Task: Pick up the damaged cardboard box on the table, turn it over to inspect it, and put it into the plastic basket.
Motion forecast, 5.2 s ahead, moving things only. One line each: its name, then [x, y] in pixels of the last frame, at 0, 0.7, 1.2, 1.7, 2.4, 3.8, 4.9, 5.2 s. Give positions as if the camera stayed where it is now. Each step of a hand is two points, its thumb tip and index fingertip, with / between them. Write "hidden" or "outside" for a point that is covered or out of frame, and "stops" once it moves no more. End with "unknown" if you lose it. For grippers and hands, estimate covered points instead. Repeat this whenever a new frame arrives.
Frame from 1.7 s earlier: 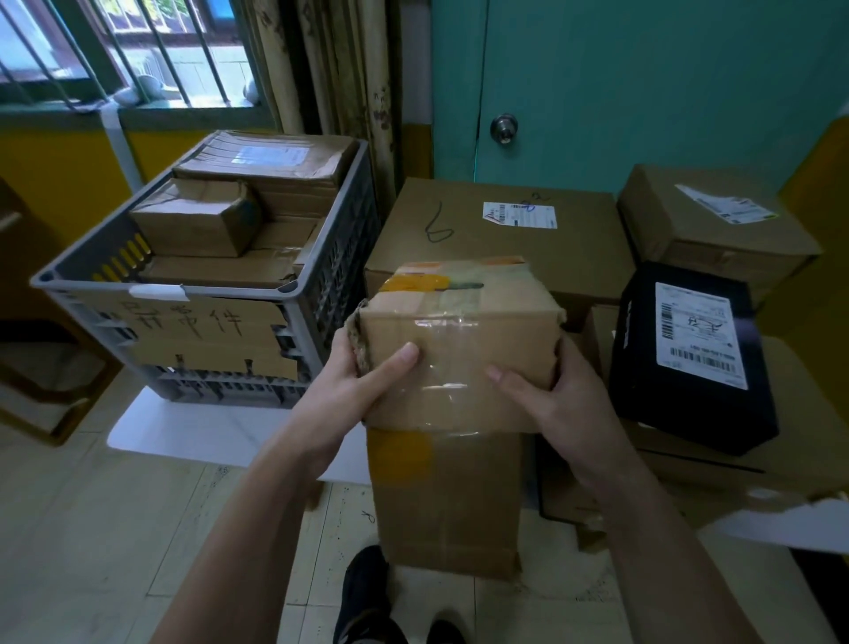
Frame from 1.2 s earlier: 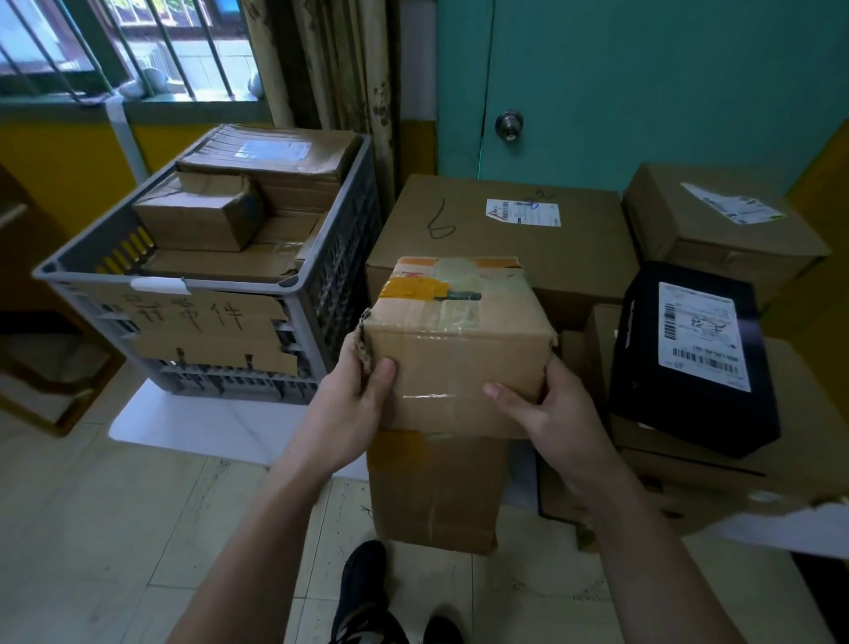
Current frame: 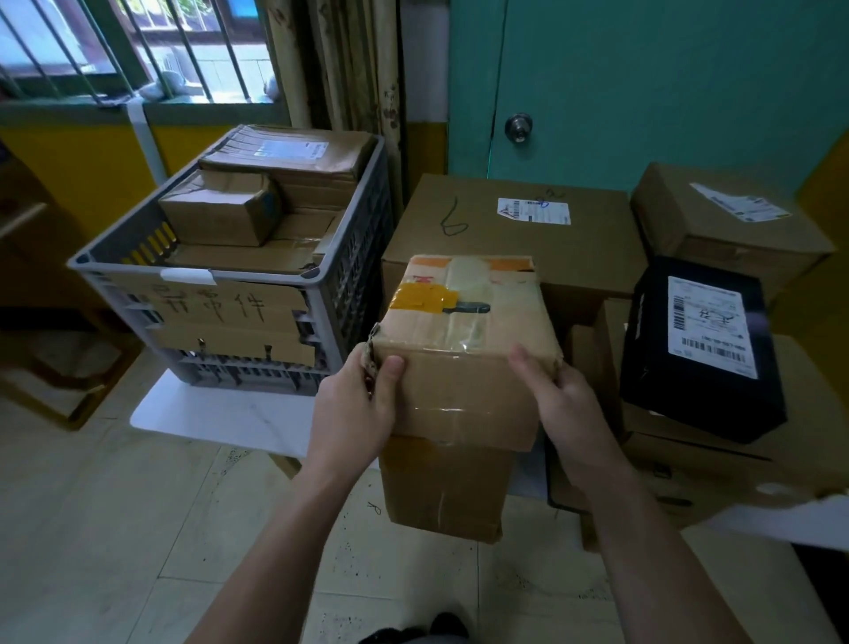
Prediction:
dented cardboard box with yellow tape: [458, 385] [442, 389] [435, 394] [441, 387] [427, 393] [424, 435] [445, 450] [444, 448]
left hand: [402, 355]/[399, 367] [402, 339]/[373, 342] [417, 326]/[392, 359] [411, 314]/[392, 341] [367, 331]/[380, 358] [342, 331]/[370, 343] [415, 356]/[399, 361] [415, 355]/[398, 361]
right hand: [510, 353]/[508, 349] [498, 362]/[514, 383] [464, 386]/[487, 389] [490, 380]/[497, 385] [467, 401]/[479, 404] [438, 480]/[474, 402] [444, 448]/[478, 365] [440, 454]/[475, 367]

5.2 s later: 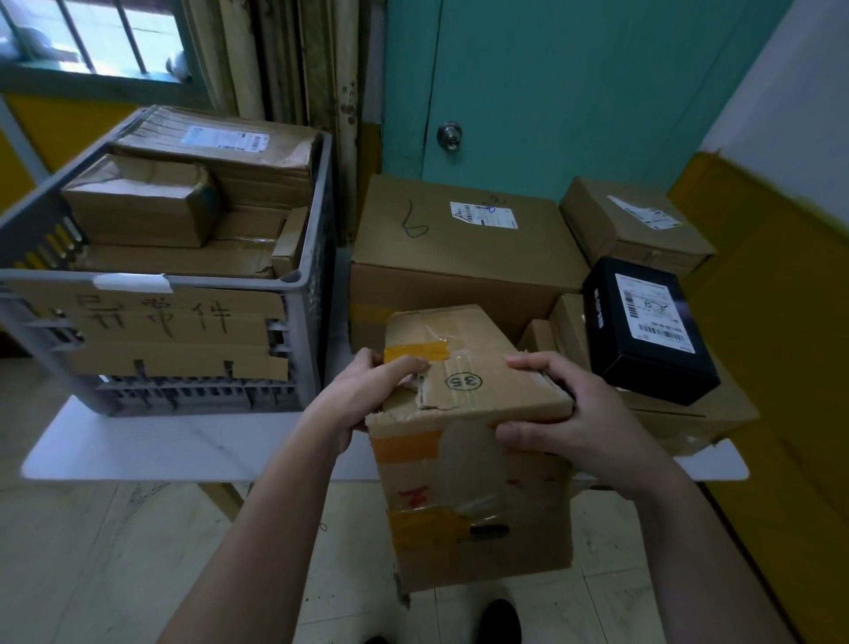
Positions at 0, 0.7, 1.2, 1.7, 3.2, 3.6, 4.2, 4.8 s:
dented cardboard box with yellow tape: [474, 442] [451, 456] [464, 449] [461, 451] [437, 390] [432, 400] [423, 406] [427, 399]
left hand: [424, 356]/[395, 363] [461, 366]/[368, 346] [401, 341]/[407, 376] [411, 362]/[396, 385] [401, 350]/[374, 353] [395, 360]/[371, 353] [387, 346]/[356, 349] [361, 339]/[347, 351]
right hand: [502, 445]/[501, 361] [476, 510]/[480, 392] [487, 486]/[499, 384] [537, 377]/[522, 348] [499, 421]/[473, 394] [497, 436]/[462, 414] [487, 448]/[456, 437] [486, 476]/[477, 392]

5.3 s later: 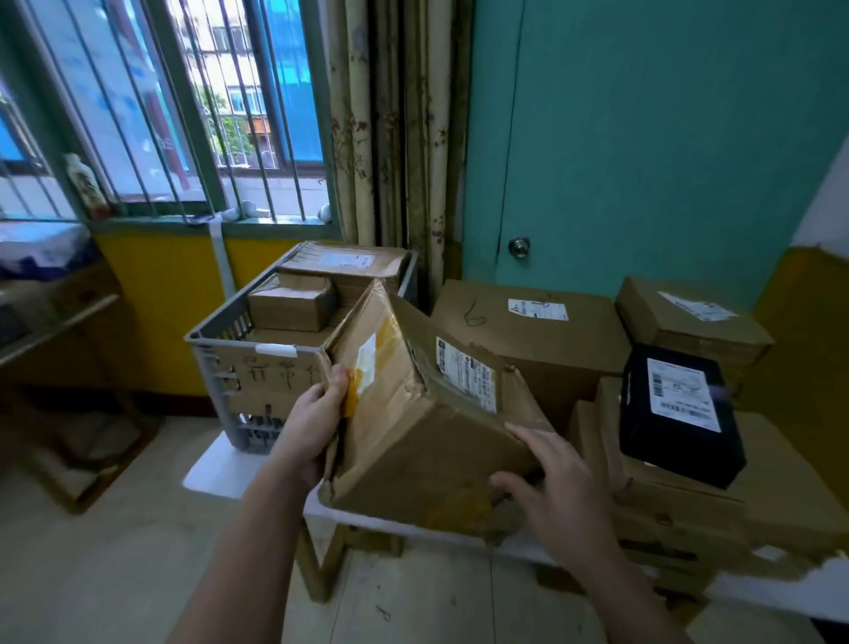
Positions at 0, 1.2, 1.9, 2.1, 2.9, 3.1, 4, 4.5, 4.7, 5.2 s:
dented cardboard box with yellow tape: [431, 418] [378, 312] [379, 319] [377, 306] [341, 242] [345, 256] [351, 255] [355, 250] [355, 248] [343, 241]
left hand: [347, 365]/[357, 388] [246, 259]/[251, 283] [217, 275]/[227, 278] [223, 240]/[223, 247] [252, 189]/[253, 203] [258, 202]/[255, 214] [285, 240]/[270, 234] [276, 238]/[257, 229] [278, 236]/[245, 228] [349, 275]/[333, 252]
right hand: [489, 473]/[502, 422] [372, 338]/[380, 306] [395, 267]/[411, 280] [389, 245]/[396, 252] [369, 186]/[389, 196] [375, 200]/[392, 207] [385, 224]/[400, 229] [376, 225]/[397, 236] [370, 234]/[397, 232] [375, 279]/[400, 260]

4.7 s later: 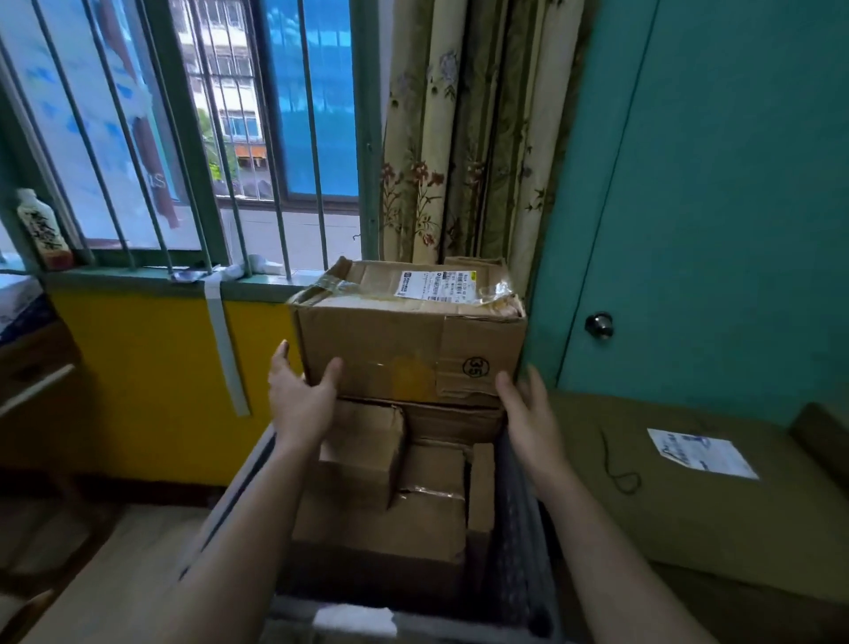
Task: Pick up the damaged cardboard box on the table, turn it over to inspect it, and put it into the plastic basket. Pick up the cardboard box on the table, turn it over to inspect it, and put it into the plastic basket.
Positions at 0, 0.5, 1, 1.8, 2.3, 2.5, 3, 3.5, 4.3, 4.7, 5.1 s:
dented cardboard box with yellow tape: [411, 335] [394, 323] stops
left hand: [337, 358]/[281, 339] [492, 468]/[447, 407] [695, 572]/[641, 494] outside/[807, 638] outside outside outside outside outside outside outside
right hand: [500, 369]/[526, 354] [549, 486]/[581, 439] [732, 580]/[775, 532] outside outside outside outside outside outside outside outside

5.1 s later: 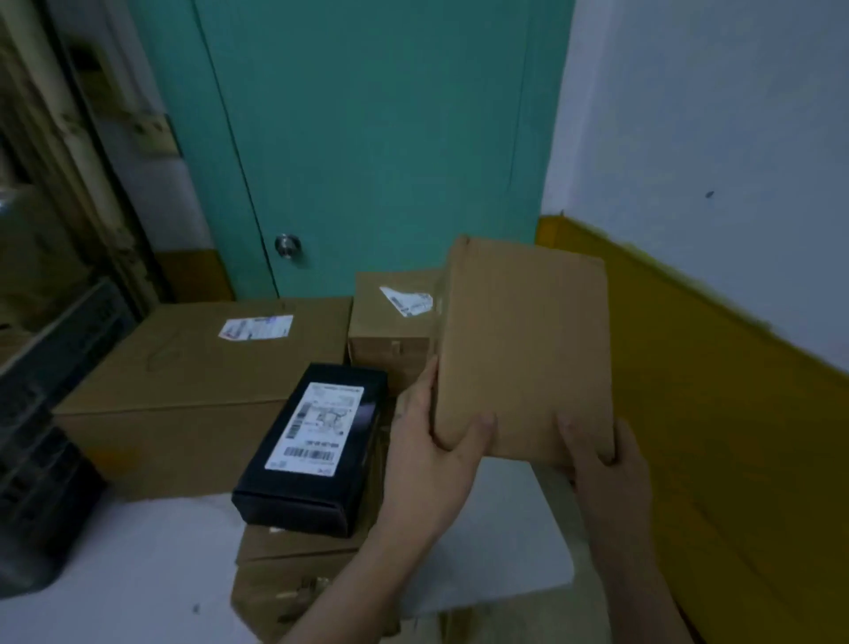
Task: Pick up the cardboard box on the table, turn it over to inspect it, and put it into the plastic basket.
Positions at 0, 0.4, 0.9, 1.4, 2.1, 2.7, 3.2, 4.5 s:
small plain cardboard box with white label: [523, 352] [212, 223] outside [108, 564] [235, 529] [69, 579] [45, 562] [106, 541]
left hand: [493, 414]/[439, 352] [165, 320]/[94, 266] outside [63, 590]/[65, 560] [202, 570]/[202, 528] [24, 566]/[49, 547] outside/[26, 556] [68, 630]/[64, 586]
right hand: [560, 414]/[579, 405] [265, 331]/[315, 285] outside [131, 607]/[208, 572] [270, 581]/[315, 551] [128, 564]/[145, 547] [105, 543]/[168, 495] [146, 535]/[187, 478]

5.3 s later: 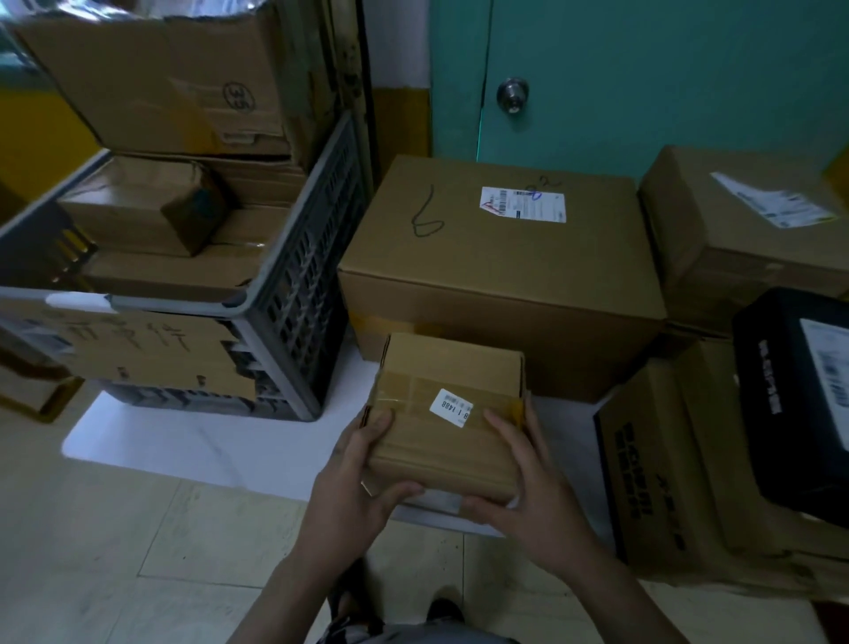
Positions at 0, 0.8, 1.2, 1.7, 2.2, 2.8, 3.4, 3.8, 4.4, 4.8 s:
small plain cardboard box with white label: [444, 418] [440, 416] [434, 441] [443, 427] [442, 409] [443, 412] [443, 415] [438, 421] [431, 430] [408, 342]
left hand: [421, 488]/[393, 411] [416, 458]/[353, 378] [415, 450]/[361, 400] [418, 480]/[388, 422] [416, 427]/[394, 422] [412, 425]/[393, 425] [412, 426]/[390, 425] [412, 429]/[384, 420] [396, 413]/[367, 384] [356, 364]/[326, 291]
right hand: [455, 505]/[487, 411] [458, 477]/[508, 412] [469, 438]/[497, 402] [468, 457]/[496, 411] [473, 421]/[481, 402] [473, 415]/[488, 408] [471, 419]/[482, 411] [475, 423]/[480, 427] [462, 423]/[497, 412] [441, 361]/[502, 313]

